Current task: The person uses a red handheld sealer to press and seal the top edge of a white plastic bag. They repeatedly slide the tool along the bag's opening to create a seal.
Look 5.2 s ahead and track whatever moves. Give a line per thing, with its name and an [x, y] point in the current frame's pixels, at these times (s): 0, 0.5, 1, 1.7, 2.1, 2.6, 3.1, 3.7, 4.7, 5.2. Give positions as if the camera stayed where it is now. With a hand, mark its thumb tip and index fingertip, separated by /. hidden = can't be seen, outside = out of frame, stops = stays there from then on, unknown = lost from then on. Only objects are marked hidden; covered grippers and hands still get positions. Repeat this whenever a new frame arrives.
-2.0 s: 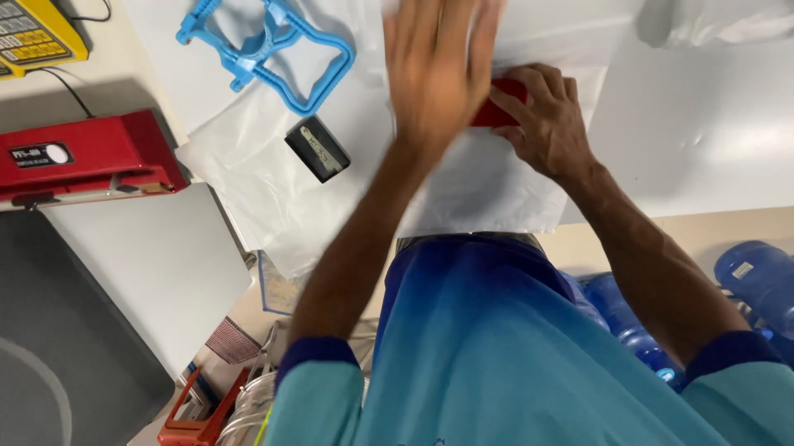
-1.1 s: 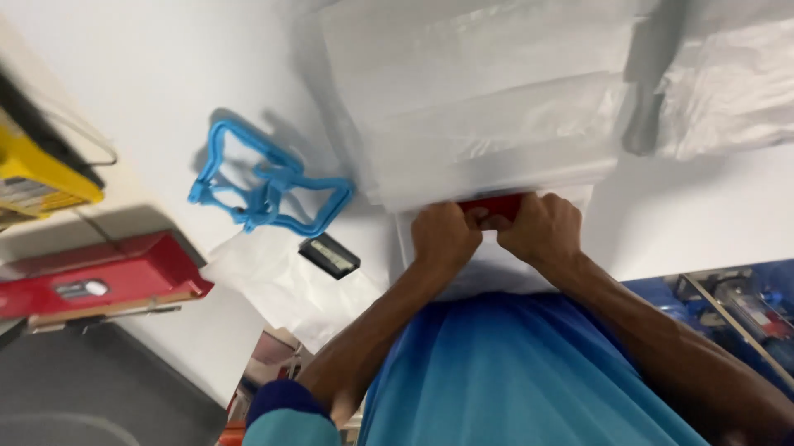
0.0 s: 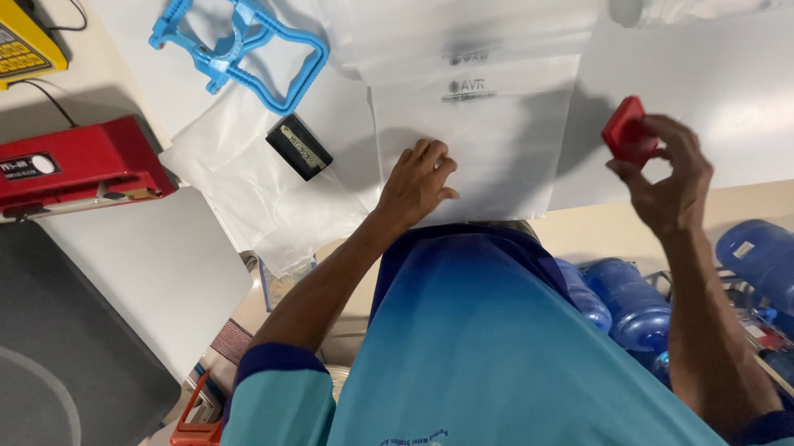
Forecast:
red rectangular stamp: [630, 133] [566, 195] [468, 86] [471, 76] [472, 83] [475, 84] [503, 138] [459, 85] [460, 88] [652, 140]
translucent white plastic bag: [471, 146] [475, 143] [467, 13] [467, 13] [467, 13] [467, 13] hidden hidden hidden hidden
translucent white plastic bag: hidden hidden [467, 140] [467, 140] [467, 140] [469, 143] [476, 22] stops
left hand: [456, 196]/[448, 172] [435, 96]/[429, 102] unknown
right hand: [611, 158]/[645, 117] [560, 215]/[565, 176] [471, 110]/[466, 86] [476, 95]/[517, 88] [478, 93]/[514, 87] [492, 110]/[487, 62] [505, 163]/[510, 126] [456, 114]/[473, 73] [463, 129]/[460, 75] [632, 167]/[676, 126]

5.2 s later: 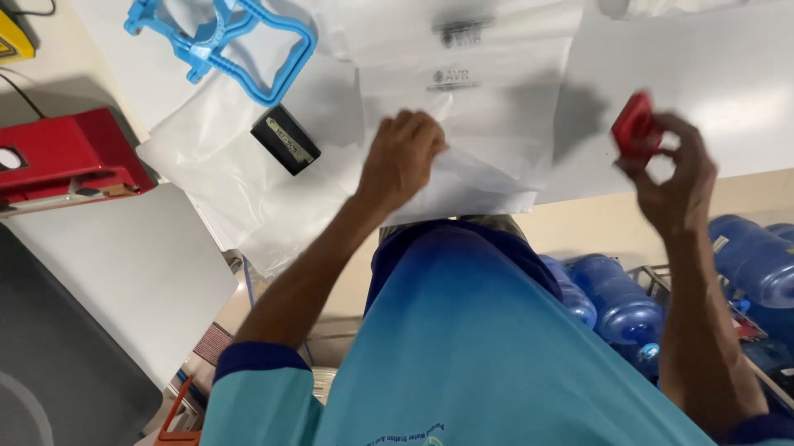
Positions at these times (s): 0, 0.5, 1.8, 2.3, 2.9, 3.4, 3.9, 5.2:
red rectangular stamp: [636, 129] [463, 92] [464, 80] [636, 57] [463, 85] [470, 78] [464, 78] [467, 84]
translucent white plastic bag: [459, 130] [461, 17] [461, 17] [461, 17] hidden hidden hidden hidden
translucent white plastic bag: hidden [460, 142] [460, 142] [459, 134] [462, 12] [462, 12] [462, 12] hidden
left hand: [446, 144]/[434, 146] outside [454, 115]/[437, 125] [448, 167]/[448, 171] [450, 61]/[427, 78] [445, 89]/[425, 91] [445, 81]/[430, 93] unknown
right hand: [617, 156]/[660, 115] [463, 117]/[459, 82] [461, 94]/[504, 57] [605, 110]/[637, 56] [469, 102]/[456, 74] [471, 92]/[500, 85] [468, 89]/[500, 84] [473, 112]/[468, 76]

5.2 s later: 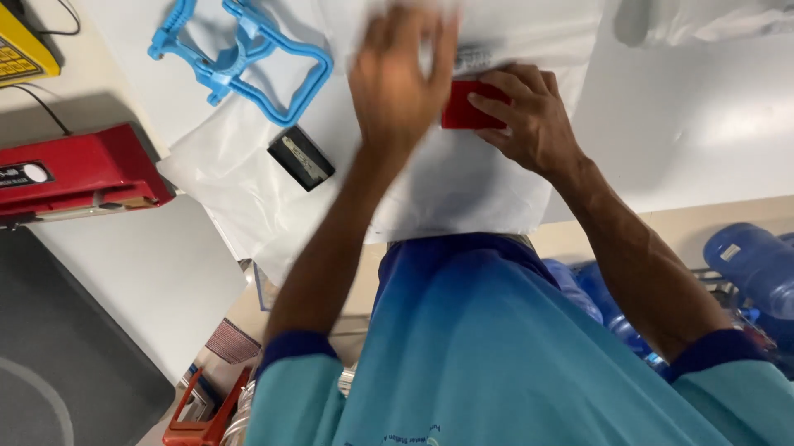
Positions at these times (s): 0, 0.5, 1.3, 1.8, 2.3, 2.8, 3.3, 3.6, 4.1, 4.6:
red rectangular stamp: [475, 104] [480, 102] [480, 98] [676, 102] [476, 119] [477, 103] [475, 106] [478, 103] [657, 86] [478, 117]
translucent white plastic bag: [469, 157] [469, 157] [469, 157] [464, 151] [481, 40] [472, 33] [472, 33] [472, 33] [472, 33] hidden
translucent white plastic bag: hidden hidden hidden hidden [469, 160] [469, 160] [469, 160] [469, 160] [469, 153] [482, 45]
right hand: [480, 130]/[476, 97] [479, 114]/[519, 107] [470, 115]/[520, 84] [640, 141]/[678, 91] [483, 141]/[480, 112] [474, 123]/[519, 90] [480, 122]/[513, 117] [471, 121]/[521, 73] [636, 126]/[666, 82] [483, 139]/[483, 103]

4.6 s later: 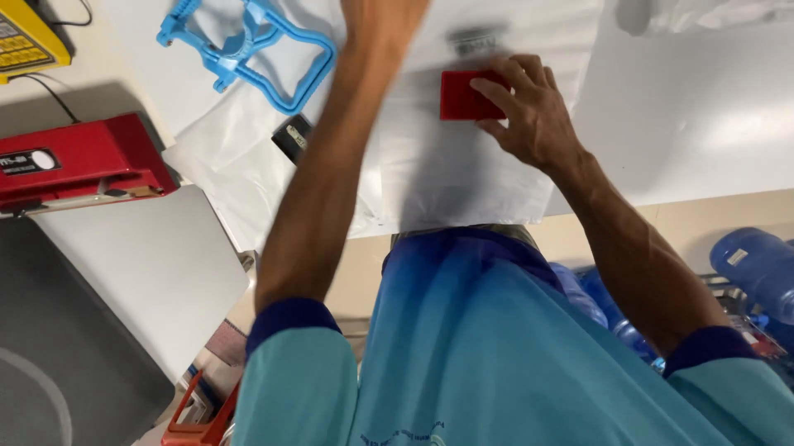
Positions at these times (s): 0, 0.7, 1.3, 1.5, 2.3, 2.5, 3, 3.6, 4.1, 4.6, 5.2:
red rectangular stamp: [474, 95] [474, 80] [477, 92] [474, 89] [475, 100] [472, 96] [477, 93] [474, 95] [592, 180] [481, 98] [478, 88]
translucent white plastic bag: [469, 149] [469, 149] [469, 149] [472, 146] [479, 31] [479, 31] [479, 31] [479, 31] hidden hidden hidden
translucent white plastic bag: hidden hidden hidden hidden [471, 149] [471, 149] [471, 149] [471, 149] [478, 130] [480, 31] [480, 31]
left hand: outside/[415, 12] [450, 86]/[431, 90] [462, 152]/[441, 152] [458, 193]/[453, 180] unknown
right hand: [480, 119]/[479, 80] [480, 94]/[509, 92] [473, 116]/[499, 63] [478, 125]/[476, 72] [478, 125]/[473, 93] [475, 116]/[469, 83] [492, 102]/[513, 107] [478, 139]/[482, 76] [589, 205]/[603, 161] [479, 119]/[476, 89] [493, 90]/[513, 109]

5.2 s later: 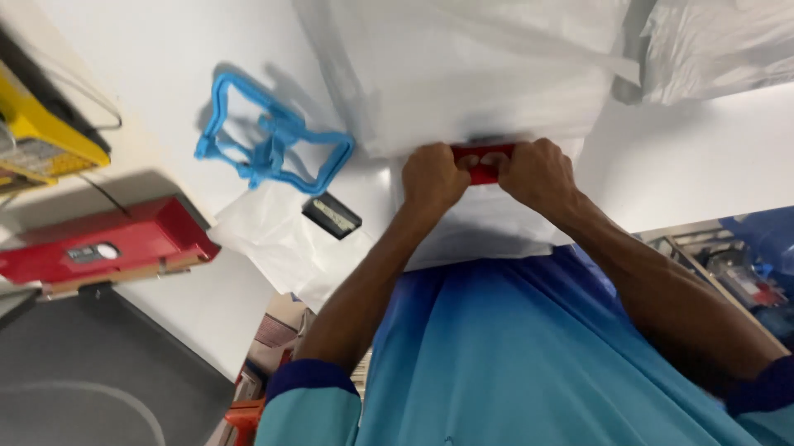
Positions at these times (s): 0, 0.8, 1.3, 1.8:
red rectangular stamp: [483, 164] [483, 179] [691, 217] [609, 260]
left hand: [459, 166]/[452, 176] [474, 247]/[468, 231] [473, 250]/[470, 246] [475, 249]/[469, 245]
right hand: [496, 160]/[515, 171] [484, 206]/[495, 173] [660, 242]/[665, 221] [604, 287]/[619, 255]

